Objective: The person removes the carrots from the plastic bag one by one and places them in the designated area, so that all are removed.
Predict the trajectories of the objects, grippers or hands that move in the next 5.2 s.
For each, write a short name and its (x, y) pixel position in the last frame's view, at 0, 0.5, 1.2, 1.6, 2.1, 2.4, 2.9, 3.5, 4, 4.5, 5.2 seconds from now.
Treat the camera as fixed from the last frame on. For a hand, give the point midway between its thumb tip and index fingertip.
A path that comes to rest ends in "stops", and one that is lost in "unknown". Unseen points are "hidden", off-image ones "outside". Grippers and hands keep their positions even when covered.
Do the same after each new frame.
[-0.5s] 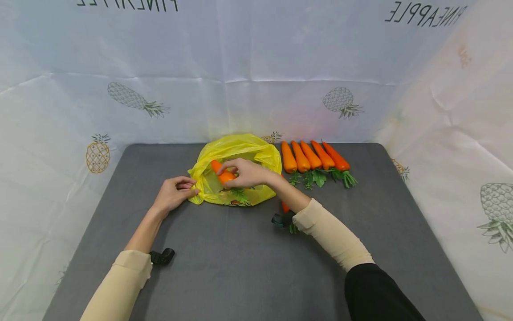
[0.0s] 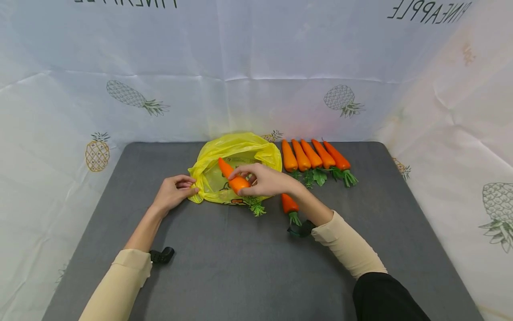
orange carrot with frilly leaves: (235, 177) (256, 171) (285, 173) (299, 181) (310, 195) (309, 198) stops
right hand: (233, 188) (254, 182) (285, 184) (299, 191) (311, 204) (310, 209) (308, 210) (309, 211) (308, 196) (286, 204) (283, 205)

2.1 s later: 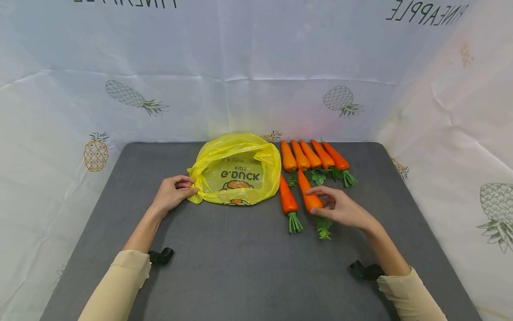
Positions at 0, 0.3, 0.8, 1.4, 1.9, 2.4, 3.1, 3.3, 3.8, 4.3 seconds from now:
right hand: (310, 204) (309, 209) (307, 211) (308, 211) (307, 196) (285, 204) stops

